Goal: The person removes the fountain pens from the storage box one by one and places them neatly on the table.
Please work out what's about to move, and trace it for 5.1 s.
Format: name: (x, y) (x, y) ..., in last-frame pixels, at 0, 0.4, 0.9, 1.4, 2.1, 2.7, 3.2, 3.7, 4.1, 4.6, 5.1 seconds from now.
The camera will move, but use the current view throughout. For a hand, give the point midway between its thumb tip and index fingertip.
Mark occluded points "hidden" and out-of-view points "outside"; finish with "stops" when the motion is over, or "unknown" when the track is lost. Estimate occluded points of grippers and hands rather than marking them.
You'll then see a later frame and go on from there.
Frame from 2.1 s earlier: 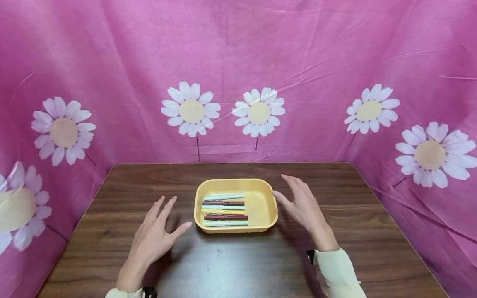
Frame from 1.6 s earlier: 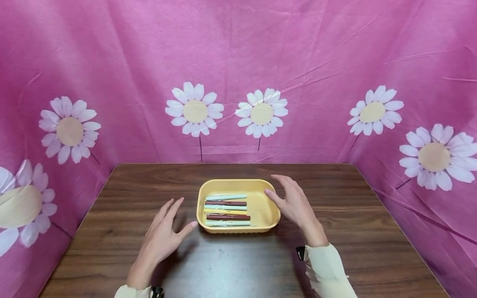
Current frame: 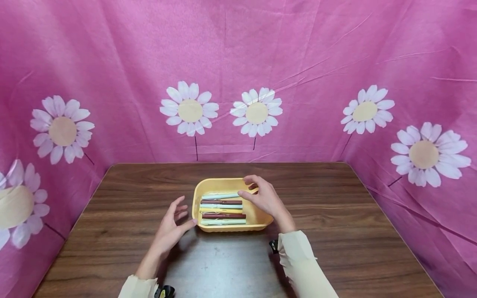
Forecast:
light blue fountain pen: (221, 196) (221, 196) (221, 196) (221, 194) (223, 196) (226, 190) (229, 185) (239, 181) (249, 178) (257, 178) (266, 175)
right hand: (246, 188) (241, 191) (240, 195) (239, 198) (239, 202) (242, 194) (247, 189) (258, 185) (268, 182) (277, 182) (288, 181)

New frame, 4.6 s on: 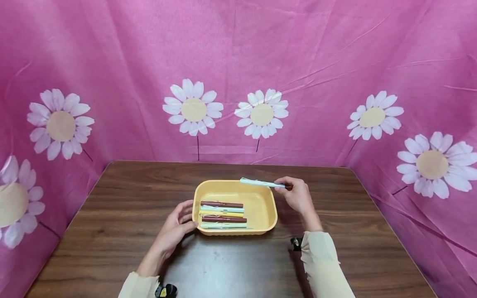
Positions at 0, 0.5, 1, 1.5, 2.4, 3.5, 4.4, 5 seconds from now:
light blue fountain pen: (263, 184) (273, 181) (284, 183) (288, 186) (296, 190) stops
right hand: (281, 187) (292, 185) (303, 187) (307, 190) (314, 193) (317, 180) (276, 177) (255, 186)

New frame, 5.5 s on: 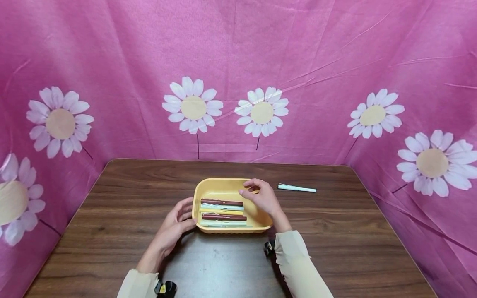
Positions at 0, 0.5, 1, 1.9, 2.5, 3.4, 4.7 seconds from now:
maroon fountain pen: (222, 202) (222, 202) (221, 202) (223, 202) (226, 192) (260, 184) (293, 192)
right hand: (246, 191) (239, 197) (238, 204) (238, 206) (242, 194) (277, 186) (310, 196)

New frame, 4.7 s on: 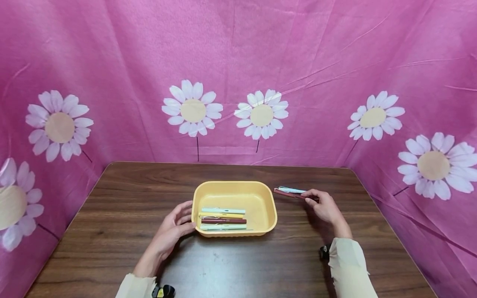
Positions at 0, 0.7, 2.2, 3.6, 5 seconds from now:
right hand: (310, 199) (313, 201) (294, 186) (239, 211) (238, 210)

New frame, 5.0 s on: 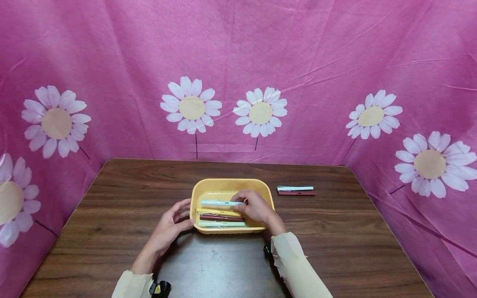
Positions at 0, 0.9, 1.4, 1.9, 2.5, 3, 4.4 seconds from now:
pale mint-blue fountain pen: (224, 204) (243, 193) (258, 191) (269, 194) (276, 196) (282, 195) (297, 199)
right hand: (236, 208) (258, 196) (273, 195) (284, 198) (291, 200) (297, 199) (313, 203)

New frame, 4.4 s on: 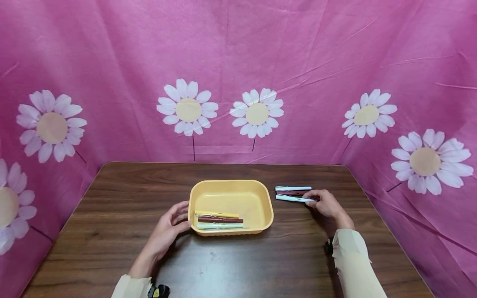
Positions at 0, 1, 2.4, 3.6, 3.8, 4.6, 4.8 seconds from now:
yellow fountain pen: (217, 214) (217, 214) (217, 214) (236, 198) (241, 198) (252, 199) (257, 199)
right hand: (311, 203) (303, 188) (228, 216) (249, 200) (254, 201) (266, 203) (270, 202)

